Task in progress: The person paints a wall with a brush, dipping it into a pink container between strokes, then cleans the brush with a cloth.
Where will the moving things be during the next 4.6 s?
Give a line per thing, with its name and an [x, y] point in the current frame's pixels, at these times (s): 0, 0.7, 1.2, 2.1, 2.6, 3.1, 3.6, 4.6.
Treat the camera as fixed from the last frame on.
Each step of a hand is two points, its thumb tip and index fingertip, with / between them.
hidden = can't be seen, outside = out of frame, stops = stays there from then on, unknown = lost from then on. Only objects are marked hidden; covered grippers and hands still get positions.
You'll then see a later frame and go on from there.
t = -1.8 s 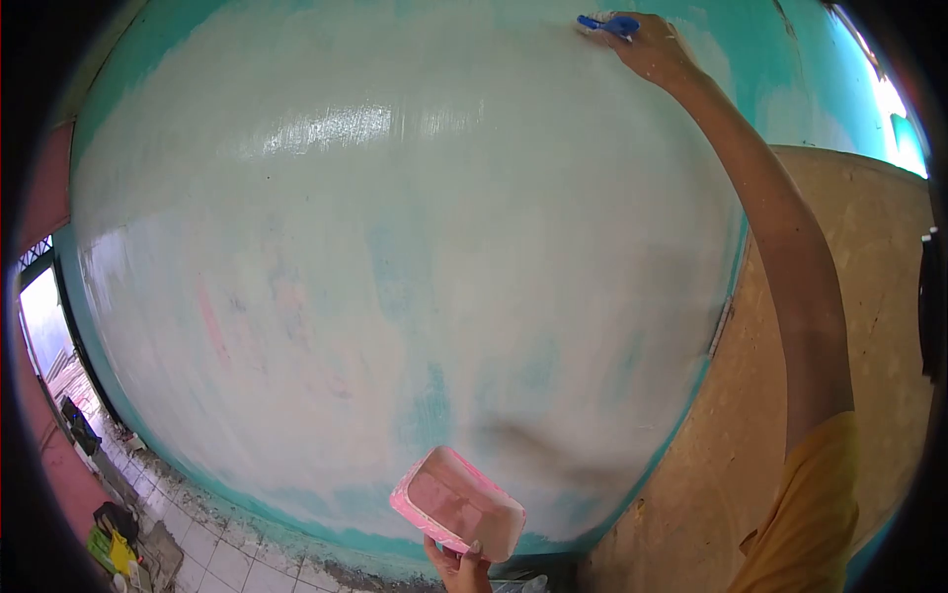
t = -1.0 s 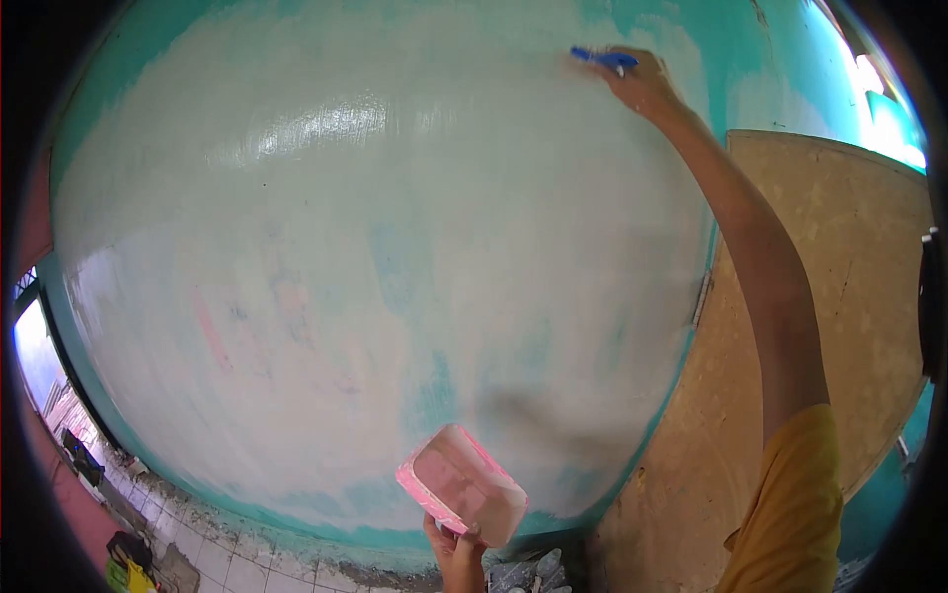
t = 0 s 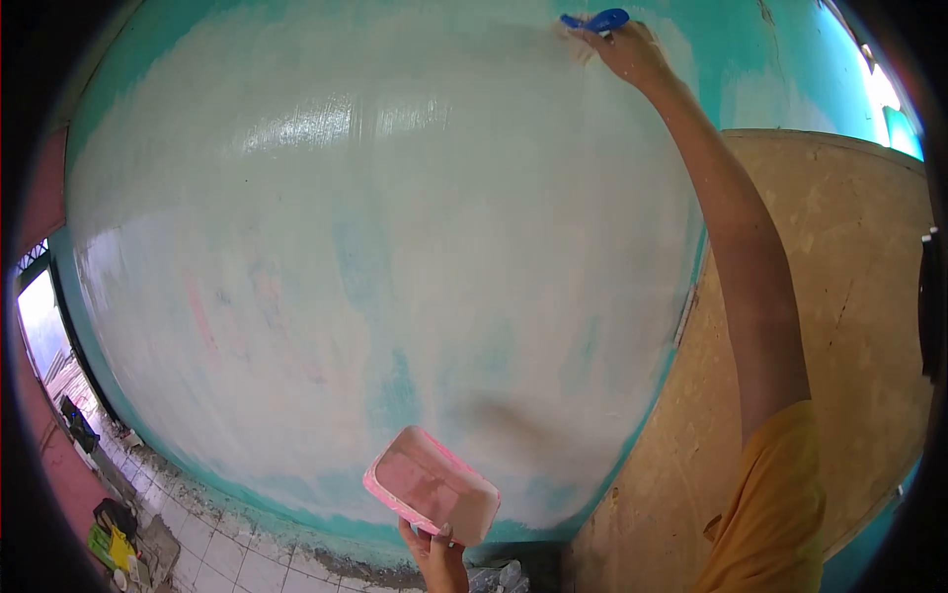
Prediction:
blue-handled paintbrush: [584, 25] [590, 61] [550, 200] [518, 187] [494, 106] [479, 64] [444, 264] [429, 136]
pink plastic container: [432, 486] [421, 487] [417, 487] [418, 485] [389, 491] [390, 489] [368, 480] [352, 479]
left hand: [446, 526]/[412, 505] [437, 530]/[399, 507] [433, 531]/[393, 509] [434, 528]/[396, 506] [409, 532]/[374, 515] [407, 527]/[374, 509] [376, 519]/[352, 496] [336, 505]/[347, 490]
right hand: [572, 35]/[587, 29] [583, 65]/[588, 57] [549, 208]/[559, 194] [516, 212]/[533, 198] [515, 113]/[510, 104] [467, 73]/[483, 68] [450, 280]/[439, 261] [416, 155]/[425, 138]

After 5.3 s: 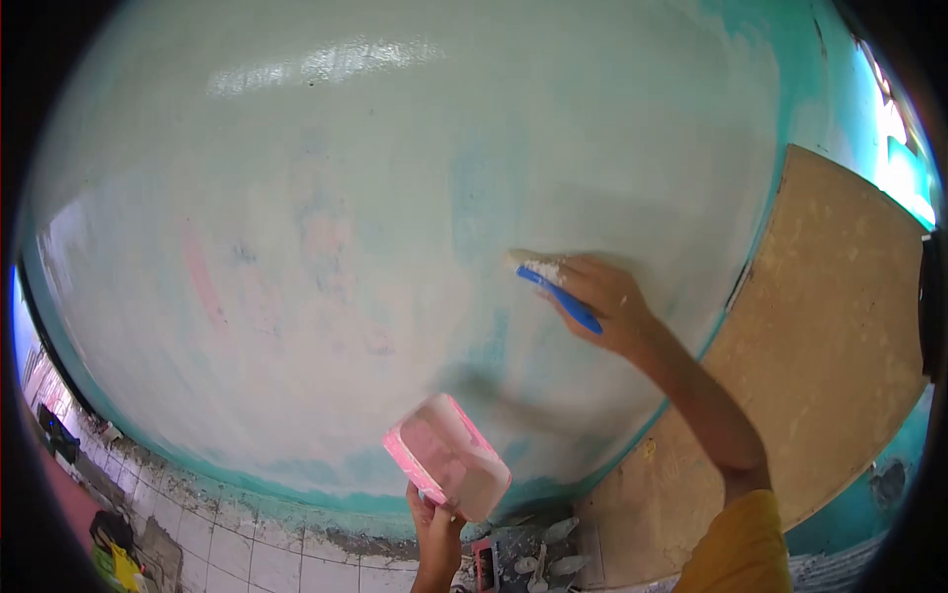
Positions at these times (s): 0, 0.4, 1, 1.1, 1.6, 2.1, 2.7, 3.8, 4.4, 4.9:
blue-handled paintbrush: [548, 286] [584, 475] [580, 528] [579, 530] [617, 543] [683, 509] [760, 274] [775, 111] [753, 208] [763, 133]
pink plastic container: [447, 457] [456, 458] [516, 466] [520, 472] [536, 475] [585, 460] [577, 459] [584, 442] [576, 447] [598, 445]
left hand: [454, 498]/[425, 471] [455, 510]/[435, 468] [518, 524]/[492, 484] [524, 533]/[497, 491] [540, 530]/[516, 494] [594, 501]/[565, 468] [587, 502]/[557, 466] [595, 464]/[582, 451] [573, 473]/[564, 461] [610, 483]/[585, 458]
right hand: [551, 296]/[536, 270] [580, 475]/[581, 456] [567, 534]/[580, 522] [567, 532]/[578, 524] [611, 538]/[614, 537] [698, 497]/[692, 504] [772, 264]/[760, 264] [784, 102]/[771, 106] [759, 198]/[750, 216] [772, 128]/[762, 132]

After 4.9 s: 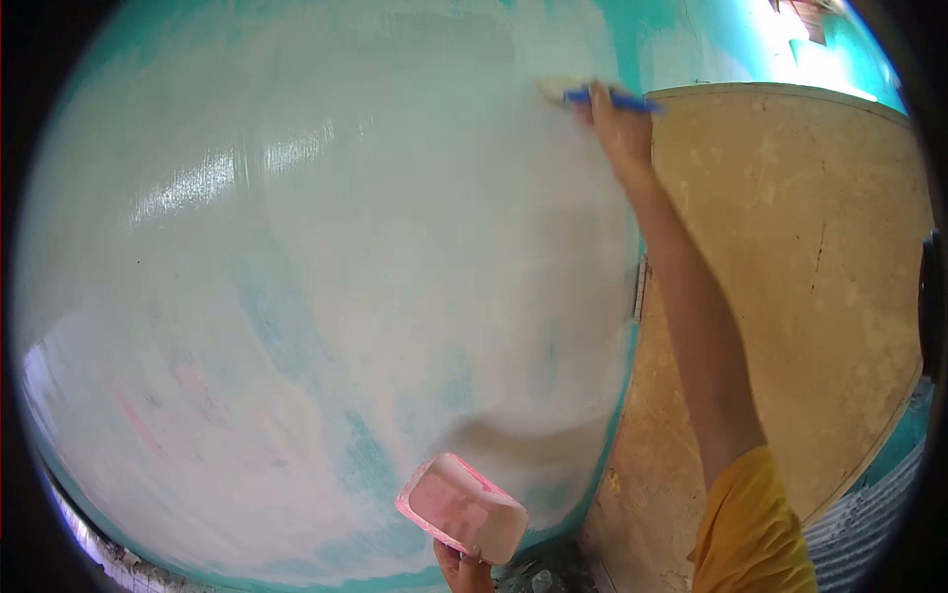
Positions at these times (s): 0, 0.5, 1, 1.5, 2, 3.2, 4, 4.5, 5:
blue-handled paintbrush: [587, 98] [621, 189] [565, 139] [539, 76] [540, 250] [573, 195] [571, 515] [553, 562] [597, 524]
pink plastic container: [462, 508] [458, 508] [458, 505] [459, 504] [456, 506] [451, 508] [447, 499] [487, 517] [517, 491]
left hand: [468, 548]/[463, 519] [461, 549]/[457, 517] [462, 540]/[460, 518] [467, 541]/[464, 515] [471, 550]/[444, 518] [455, 551]/[440, 519] [451, 539]/[435, 507] [497, 572]/[473, 535] [532, 538]/[503, 507]
right hand: [593, 87]/[589, 97] [603, 183]/[612, 185] [572, 136]/[585, 116] [533, 88]/[527, 77] [540, 267]/[545, 251] [571, 197]/[573, 188] [578, 511]/[584, 501] [546, 568]/[553, 556] [590, 527]/[600, 518]

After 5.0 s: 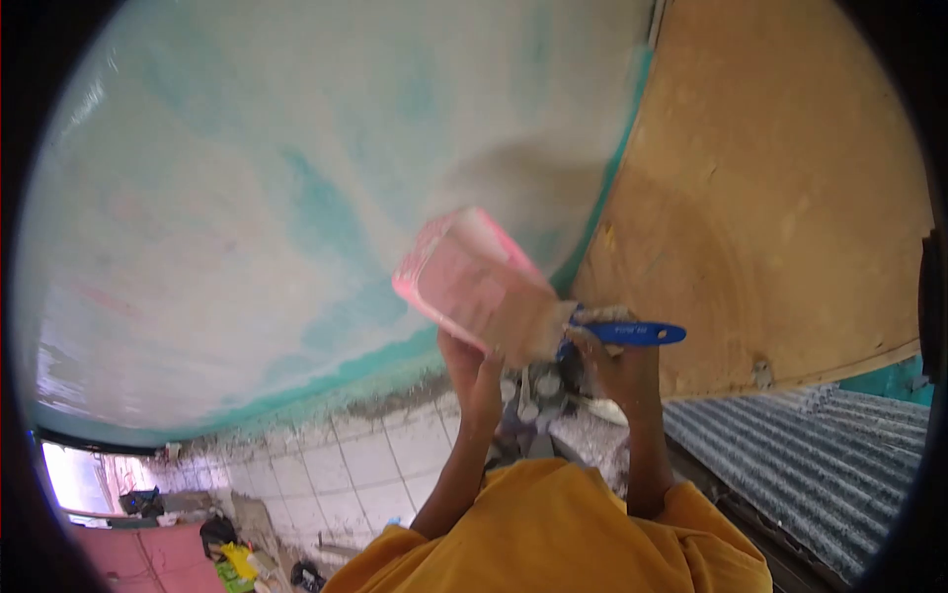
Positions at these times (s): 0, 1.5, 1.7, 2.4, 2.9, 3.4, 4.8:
blue-handled paintbrush: [585, 329] outside outside outside [656, 26] hidden [616, 96]
pink plastic container: [474, 285] [461, 243] [458, 247] [446, 252] stops
left hand: [502, 350]/[460, 308] [479, 294]/[442, 268] [478, 297]/[441, 271] [462, 307]/[432, 276] [457, 313]/[422, 278] [454, 311]/[421, 281] [465, 298]/[426, 274]
right hand: [576, 335]/[587, 320] outside unknown

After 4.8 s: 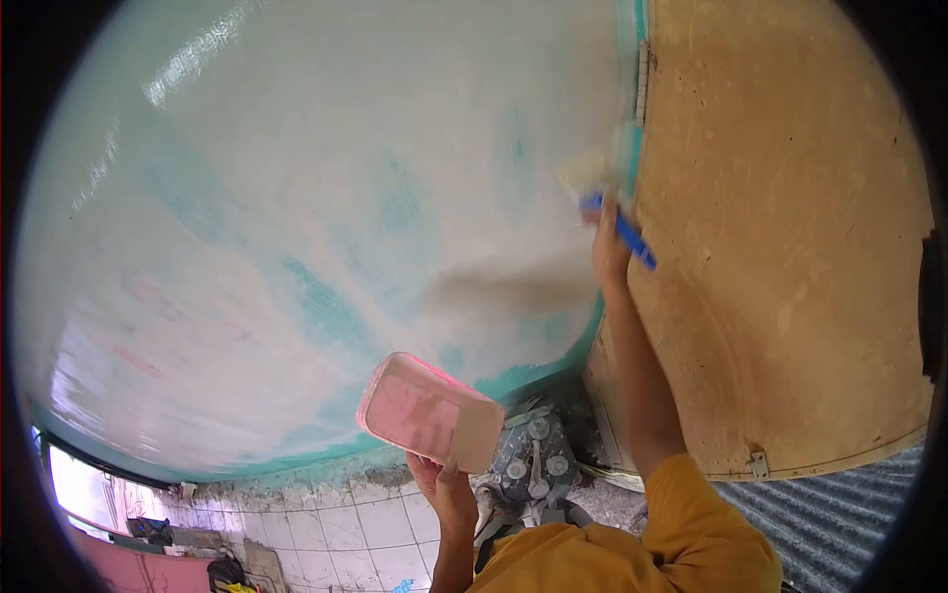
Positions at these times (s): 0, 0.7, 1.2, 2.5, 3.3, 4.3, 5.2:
blue-handled paintbrush: [601, 209] [631, 115] [597, 309] [472, 466] [491, 423] [508, 428] [503, 437]
pink plastic container: [430, 414] [444, 408] [443, 413] [468, 453] [488, 445] [494, 449] [494, 463]
left hand: [454, 458]/[419, 427] [456, 456]/[423, 422] [450, 457]/[427, 426] [459, 478]/[457, 465] [472, 450]/[475, 444] [477, 448]/[487, 443] [478, 469]/[485, 460]
right hand: [606, 199]/[596, 199] [639, 109]/[623, 112] [603, 294]/[597, 291] [467, 466]/[473, 468] [487, 419]/[495, 428] [507, 426]/[520, 422] [516, 464]/[528, 454]

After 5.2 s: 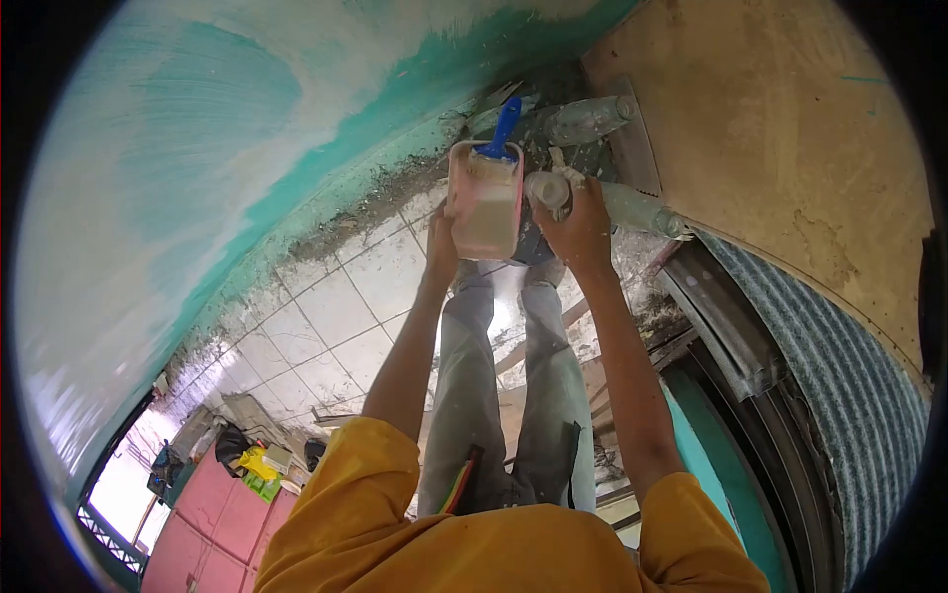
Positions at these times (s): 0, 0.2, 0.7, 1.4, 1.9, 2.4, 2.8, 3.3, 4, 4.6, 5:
blue-handled paintbrush: [498, 144] [499, 159] [496, 165] stops
pink plastic container: [486, 202] [496, 217] [505, 220] stops
paint-stained whitish cloth: [566, 214] [566, 214] [566, 214] [576, 237] [557, 328] [514, 342] [503, 353] [510, 346] [508, 354] [507, 352] [518, 347]
left hand: [451, 218]/[459, 195] [459, 232]/[466, 217] [479, 243]/[481, 219] [465, 246]/[478, 237] [525, 328]/[541, 318] [499, 325]/[528, 318] [506, 336]/[525, 333] [512, 324]/[520, 320] [490, 323]/[520, 322] [497, 310]/[519, 316] [516, 318]/[537, 324]
right hand: [540, 205]/[563, 182] [537, 189]/[564, 167] [566, 260]/[577, 245] [567, 279]/[585, 261] [552, 358]/[554, 336] [513, 358]/[507, 348] [512, 374]/[515, 358] [514, 317]/[519, 293] [503, 310]/[498, 317] [504, 296]/[497, 305] [518, 294]/[502, 300]

